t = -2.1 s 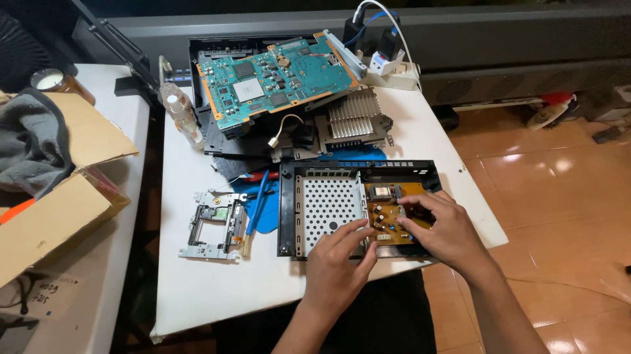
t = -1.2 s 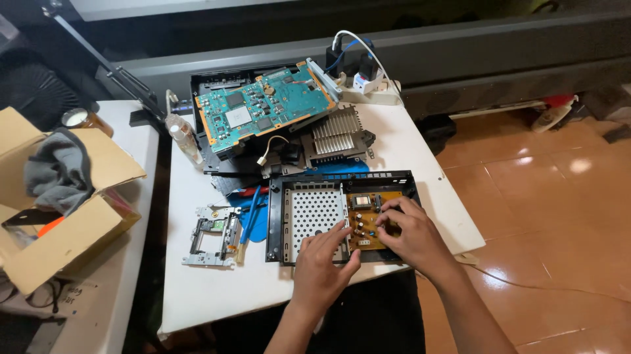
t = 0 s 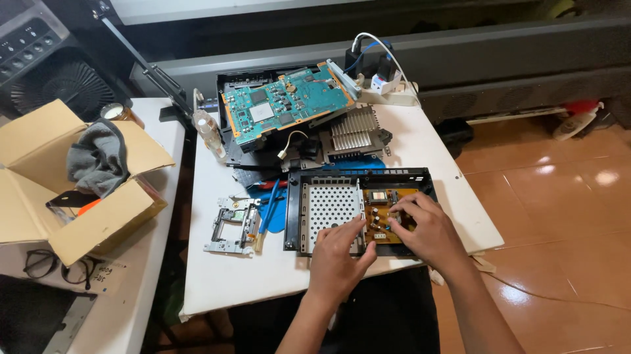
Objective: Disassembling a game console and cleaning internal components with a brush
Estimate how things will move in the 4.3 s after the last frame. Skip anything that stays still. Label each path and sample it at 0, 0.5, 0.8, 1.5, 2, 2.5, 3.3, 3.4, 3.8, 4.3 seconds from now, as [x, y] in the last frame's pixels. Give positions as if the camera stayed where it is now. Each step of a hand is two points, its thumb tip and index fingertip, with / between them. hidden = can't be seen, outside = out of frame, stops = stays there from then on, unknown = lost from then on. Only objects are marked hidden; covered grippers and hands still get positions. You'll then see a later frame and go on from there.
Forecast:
green motherboard with orange edges: [287, 101] [287, 101] [287, 101] [285, 91] [338, 130] [356, 173] [384, 193] [366, 215] [354, 217] [350, 182]
black console case with power board and perforated cage: [361, 212] [358, 211] [300, 195] stops
left hand: [374, 245]/[368, 221] [375, 244]/[369, 223] [368, 239]/[367, 225] [363, 237]/[366, 225] [273, 207]/[276, 183] [316, 219]/[308, 200] [329, 226]/[337, 210] [299, 215]/[317, 187] [316, 213]/[317, 215] [339, 213]/[333, 211]
right hand: [392, 221]/[392, 212] [387, 193]/[385, 191] [329, 124]/[339, 120] [317, 100]/[322, 102] [393, 139]/[397, 141] [389, 209]/[379, 197] [402, 206]/[392, 203] [393, 214]/[378, 208] [416, 186]/[398, 200] [412, 204]/[401, 192]

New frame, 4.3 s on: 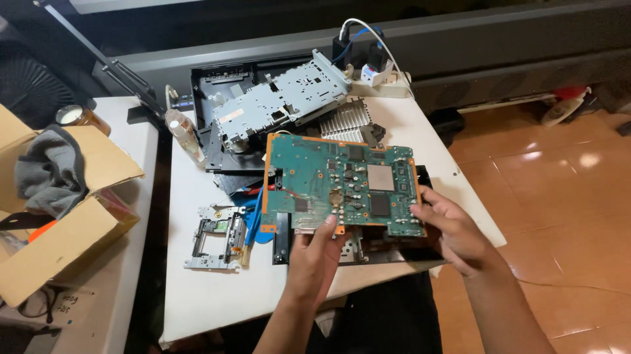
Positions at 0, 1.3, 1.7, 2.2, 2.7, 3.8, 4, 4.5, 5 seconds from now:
green motherboard with orange edges: [342, 185] [377, 207] [379, 210] [376, 211] [372, 210] stops
left hand: [331, 220]/[326, 218] [317, 238]/[303, 210] [320, 241]/[307, 214] [317, 243]/[306, 212] [315, 243]/[303, 215] [317, 240]/[305, 212] [318, 246]/[305, 215] [318, 246]/[305, 214] [317, 241]/[290, 203]
right hand: [411, 207]/[398, 193] [439, 216]/[426, 197] [442, 211]/[431, 202] [439, 213]/[427, 196] [438, 215]/[432, 193] [437, 214]/[437, 196] [436, 213]/[435, 195] [417, 237]/[423, 202] [416, 243]/[401, 222]

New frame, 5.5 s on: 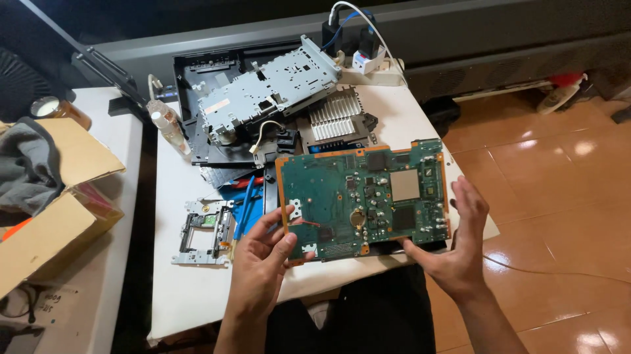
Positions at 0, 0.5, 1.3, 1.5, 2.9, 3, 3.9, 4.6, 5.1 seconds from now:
green motherboard with orange edges: [362, 199] [369, 206] [405, 175] [399, 169] [387, 179] [387, 179] [401, 165] [358, 209] [357, 199]
left hand: [294, 237]/[290, 209] [290, 239]/[300, 220] [246, 226]/[245, 217] [243, 239]/[242, 232] [242, 237]/[241, 230] [242, 237]/[242, 230] [242, 237]/[241, 230] [266, 244]/[263, 224] [278, 231]/[274, 212]
right hand: [406, 238]/[458, 183] [432, 216]/[425, 184] [456, 202]/[457, 173] [450, 200]/[457, 172] [445, 198]/[443, 182] [446, 197]/[444, 182] [459, 193]/[457, 180] [414, 209]/[422, 181] [417, 199]/[421, 177]

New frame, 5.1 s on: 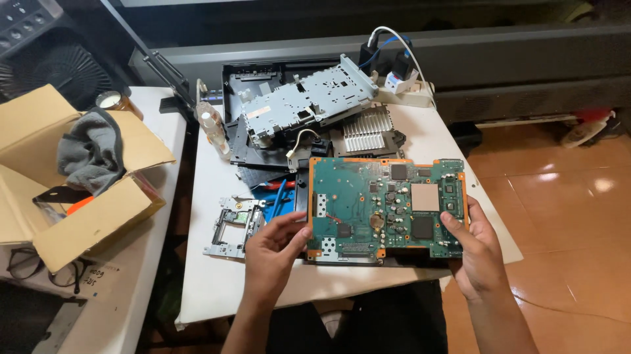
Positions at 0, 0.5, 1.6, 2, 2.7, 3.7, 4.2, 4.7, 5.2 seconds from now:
green motherboard with orange edges: [386, 209] [410, 181] [336, 190] [337, 191] [321, 161] [308, 106] stops
grey metal shield plate: [308, 101] [308, 101] [310, 101] [309, 100] [396, 82] [371, 203] [375, 203] [354, 205] [318, 208]
left hand: [309, 232]/[306, 214] [319, 191]/[333, 190] [272, 194]/[289, 197] [275, 193]/[293, 204] [263, 170]/[281, 183] [262, 123]/[264, 123] [258, 153]/[249, 133] [284, 210]/[296, 204] [249, 220]/[257, 207]
right hand: [445, 215]/[449, 195] [463, 203]/[461, 184] [361, 79]/[363, 83] [361, 77]/[351, 71] [474, 96]/[472, 79] [457, 208]/[458, 183] [450, 214]/[458, 190] [398, 239]/[432, 193] [455, 197]/[455, 180]

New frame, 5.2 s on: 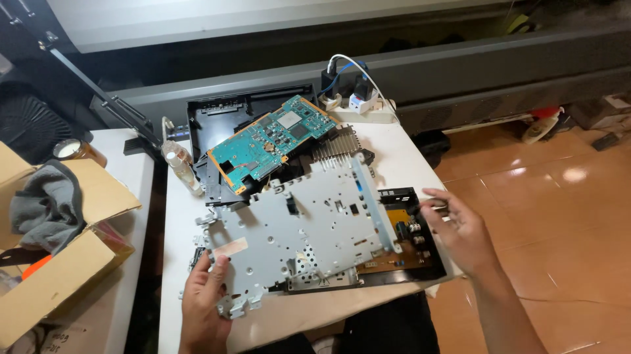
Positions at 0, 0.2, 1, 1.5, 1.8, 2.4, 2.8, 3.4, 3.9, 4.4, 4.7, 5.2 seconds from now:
grey metal shield plate: [296, 234] [265, 224] [228, 225] [252, 215] [262, 227] [331, 243] [320, 254] [322, 263] [320, 263] [318, 257] [321, 256] [326, 268]
black console case with power board and perforated cage: [385, 258] [357, 243] [379, 223] [392, 195] [393, 193] [386, 187] stops
left hand: [224, 257]/[232, 242] [189, 268]/[194, 243] [165, 279]/[175, 267] [181, 254]/[186, 241] [190, 259]/[205, 252] [255, 254]/[268, 242] [250, 256]/[241, 243] [259, 265]/[266, 259] [253, 267]/[231, 254] [264, 265]/[233, 252] [270, 263]/[235, 241] [262, 259]/[242, 240]
right hand: [426, 210]/[424, 192] [408, 216]/[420, 200] [446, 190]/[449, 179] [444, 162]/[447, 153] [440, 161]/[445, 145] [403, 210]/[399, 195] [377, 230]/[374, 226] [377, 230]/[370, 224] [392, 229]/[386, 213] [383, 233]/[384, 206] [387, 236]/[387, 211] [448, 182]/[447, 175]

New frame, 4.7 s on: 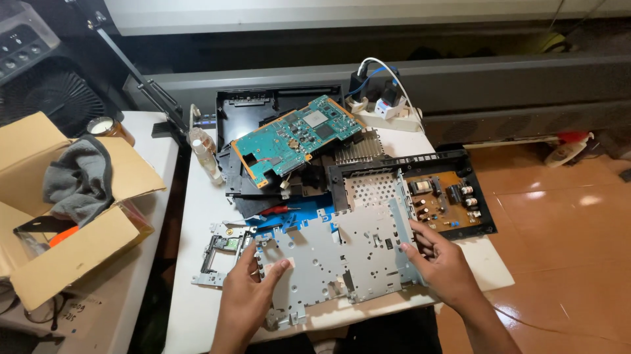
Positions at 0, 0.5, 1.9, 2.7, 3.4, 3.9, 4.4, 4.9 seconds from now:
grey metal shield plate: [336, 260] [341, 272] [341, 292] [346, 291] [351, 277] stops
black console case with power board and perforated cage: [409, 199] [409, 199] [405, 163] [332, 116] stops
left hand: [286, 260]/[253, 235] [278, 256]/[259, 235] [255, 269]/[254, 247] [275, 269]/[272, 247] [280, 258]/[277, 237] [275, 261]/[271, 238] [292, 258]/[282, 235] [216, 187]/[190, 167]
right hand: [405, 247]/[406, 221] [474, 198]/[474, 191] [476, 151]/[479, 135] [388, 98]/[392, 93] [385, 122]/[396, 105] [426, 136]/[416, 140] [382, 242]/[379, 231] [395, 223]/[383, 219]

